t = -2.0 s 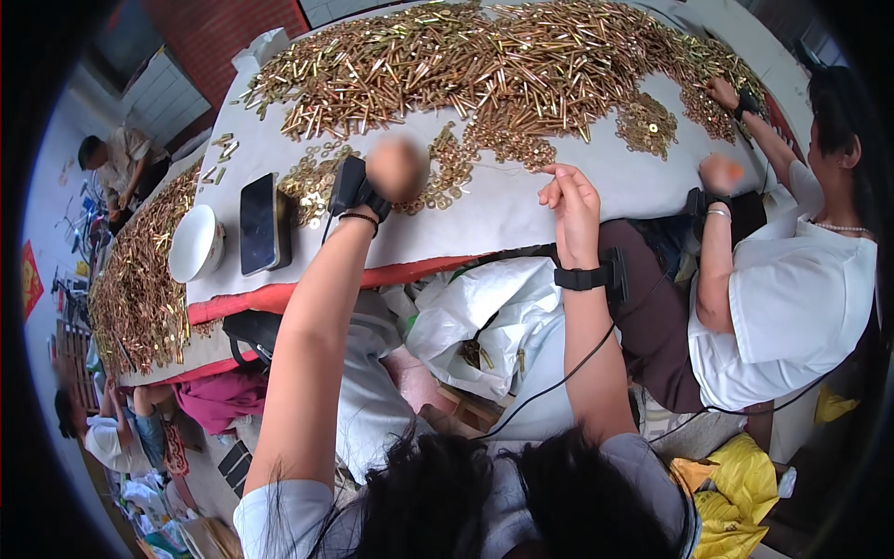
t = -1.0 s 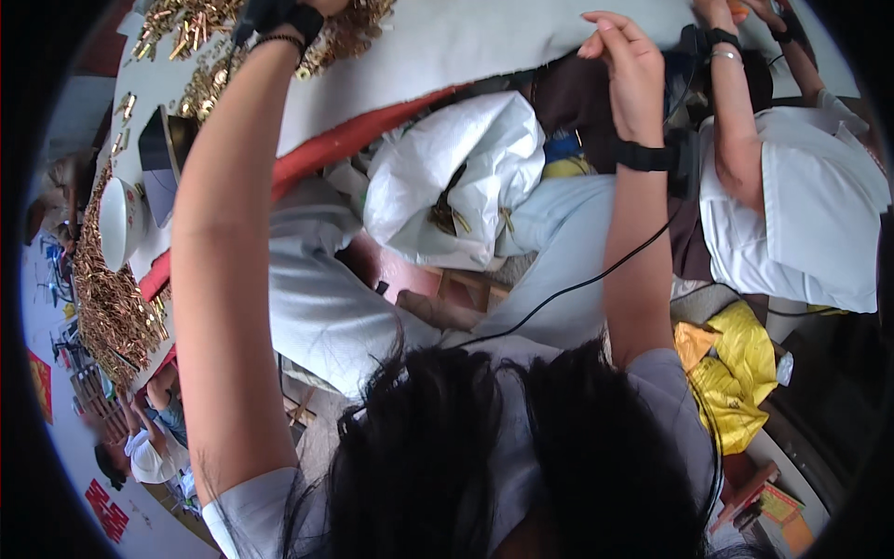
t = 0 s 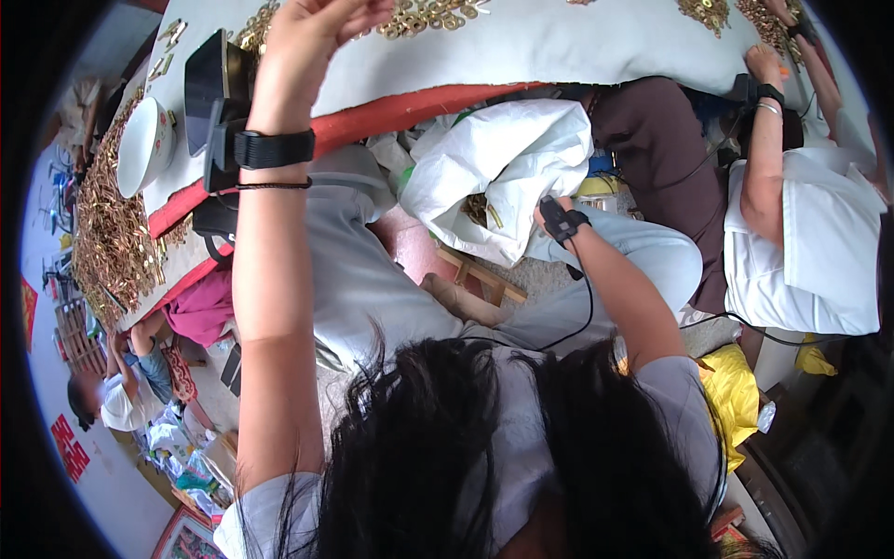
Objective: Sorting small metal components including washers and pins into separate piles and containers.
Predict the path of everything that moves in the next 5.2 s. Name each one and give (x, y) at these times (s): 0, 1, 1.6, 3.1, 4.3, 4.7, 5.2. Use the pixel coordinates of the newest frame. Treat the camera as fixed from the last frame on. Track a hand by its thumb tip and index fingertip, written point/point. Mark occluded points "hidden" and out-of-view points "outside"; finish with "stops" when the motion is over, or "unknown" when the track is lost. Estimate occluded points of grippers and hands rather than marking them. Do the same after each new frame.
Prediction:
brass expansion bolt: hidden (532, 17) (608, 25) (530, 25) (473, 20) (499, 51) (494, 53)
left hand: outside (505, 33)/(516, 34) unknown
right hand: (547, 214)/(547, 214) (531, 10)/(510, 11) (632, 18)/(607, 12) (537, 20)/(536, 14) (499, 32)/outside outside outside

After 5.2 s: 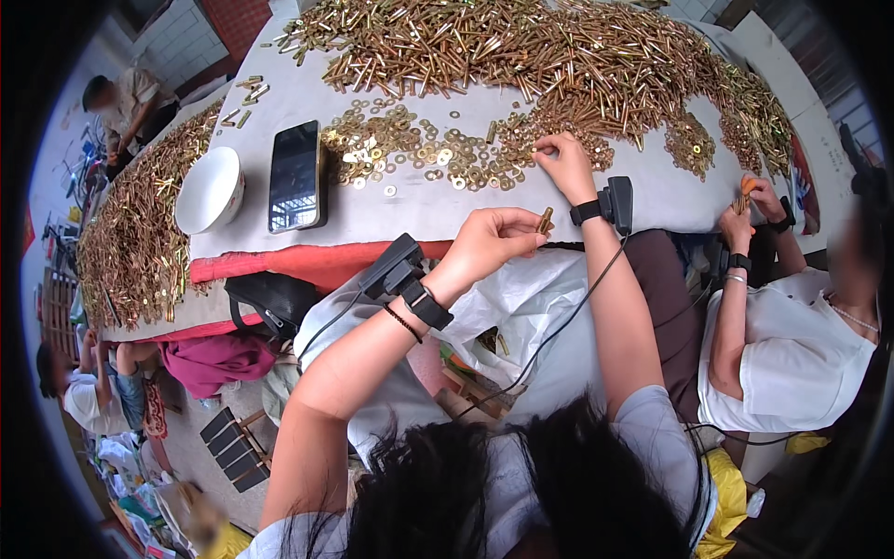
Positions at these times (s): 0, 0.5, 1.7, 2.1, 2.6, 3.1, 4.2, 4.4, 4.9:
brass expansion bolt: (545, 221) (546, 217) (532, 191) (533, 190) (544, 192) (549, 191) (546, 185) (544, 183) (528, 175)
small brass nut: hidden (532, 155) (536, 173) (539, 176) (549, 174) (555, 177) (550, 175) (548, 172) (531, 166)
left hand: (541, 240)/(546, 226) (544, 232)/(547, 221) (530, 206)/(530, 194) (530, 209)/(529, 197) (537, 210)/(535, 197) (541, 210)/(540, 196) (542, 204)/(539, 191) (542, 200)/(538, 189) (530, 185)/(527, 176)
right hand: (537, 155)/(540, 149) (532, 158)/(535, 151) (541, 176)/(529, 167) (545, 179)/(534, 170) (554, 178)/(539, 165) (563, 181)/(545, 175) (567, 181)/(552, 172) (577, 173)/(560, 160) (601, 160)/(570, 148)

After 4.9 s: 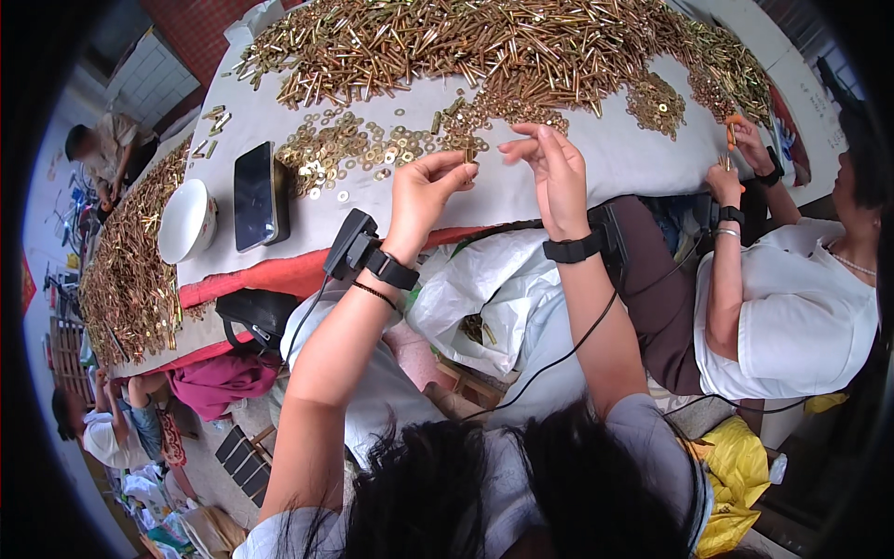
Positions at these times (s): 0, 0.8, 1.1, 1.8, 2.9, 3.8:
brass expansion bolt: (469, 159) (520, 279) hidden hidden hidden hidden
left hand: (471, 169)/(469, 161) (507, 281)/(514, 275) (466, 174)/(469, 176) (407, 85)/(392, 44) (397, 93)/(399, 86) (373, 86)/(342, 55)
right hand: (535, 130)/(504, 124) (566, 135)/(556, 126) (572, 135)/(560, 127) (580, 140)/(570, 133) (571, 141)/(559, 137) (554, 144)/(542, 144)

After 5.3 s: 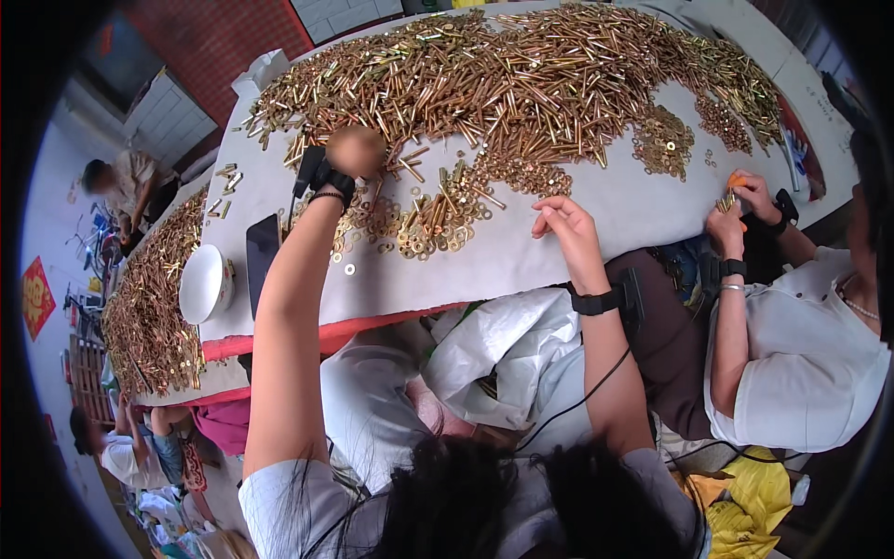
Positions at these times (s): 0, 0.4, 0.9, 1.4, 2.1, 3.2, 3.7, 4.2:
left hand: (374, 150)/(374, 147) (426, 162)/(436, 159) (438, 138)/(429, 129) (429, 188)/(425, 180) (383, 198)/(377, 224) (416, 196)/(412, 179) (455, 198)/(463, 182) (468, 214)/(472, 204)

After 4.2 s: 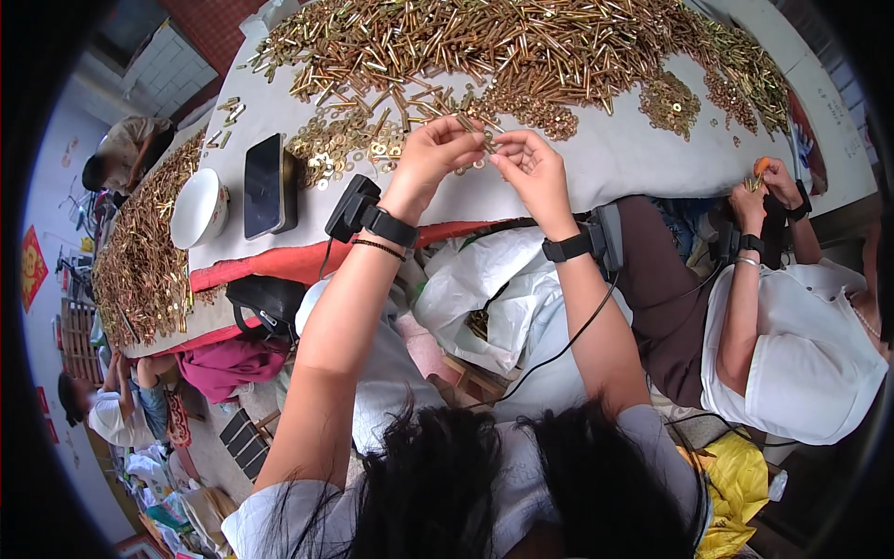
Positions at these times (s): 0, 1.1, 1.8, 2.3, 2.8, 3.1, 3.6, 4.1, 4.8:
brass expansion bolt: (489, 143) (462, 132) (481, 150) (492, 155) (492, 146) (497, 151) (506, 152) (494, 139) (490, 149)
brass bolt sleeve: (467, 126) (464, 145) (471, 156) (484, 159) (490, 154) (493, 158) (503, 161) (492, 146) (485, 156)
small brass nut: hidden hidden hidden (559, 122) (499, 131) (500, 140) (508, 140) (498, 131) (495, 140)
left hand: (474, 134)/(478, 127) (463, 144)/(469, 135) (479, 163)/(477, 153) (487, 169)/(487, 160) (488, 168)/(488, 159) (493, 170)/(491, 159) (506, 170)/(503, 157) (494, 155)/(488, 143) (486, 165)/(481, 155)
right hand: (493, 160)/(494, 142) (484, 164)/(487, 155) (503, 141)/(500, 127) (561, 127)/(562, 120) (507, 136)/(500, 118) (508, 141)/(496, 125) (514, 141)/(512, 120) (553, 126)/(541, 103) (552, 128)/(530, 124)

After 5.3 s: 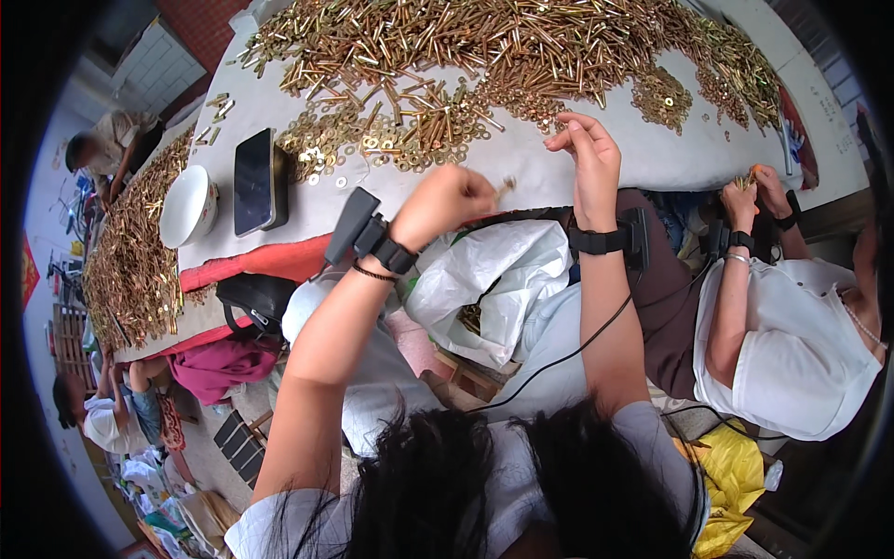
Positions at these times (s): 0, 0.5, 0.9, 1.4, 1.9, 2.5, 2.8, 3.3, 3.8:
brass expansion bolt: hidden hidden hidden hidden hidden (487, 130) (495, 138) (509, 133) (478, 132)
brass bolt sleeve: hidden hidden hidden hidden hidden (482, 112) (470, 131) (490, 147) (478, 146)
left hand: (489, 204)/(488, 198) (493, 266)/(493, 264) (435, 90)/(424, 87) (445, 84)/(437, 83) (447, 115)/(445, 106) (486, 116)/(476, 103) (467, 135)/(462, 126) (484, 155)/(487, 147) (467, 142)/(477, 141)
right hand: (573, 122)/(559, 116) (563, 125)/(548, 121) (558, 128)/(545, 124) (558, 122)/(545, 119) (551, 126)/(538, 122) (495, 136)/(494, 126) (493, 144)/(493, 122) (507, 140)/(515, 107) (488, 155)/(488, 139)

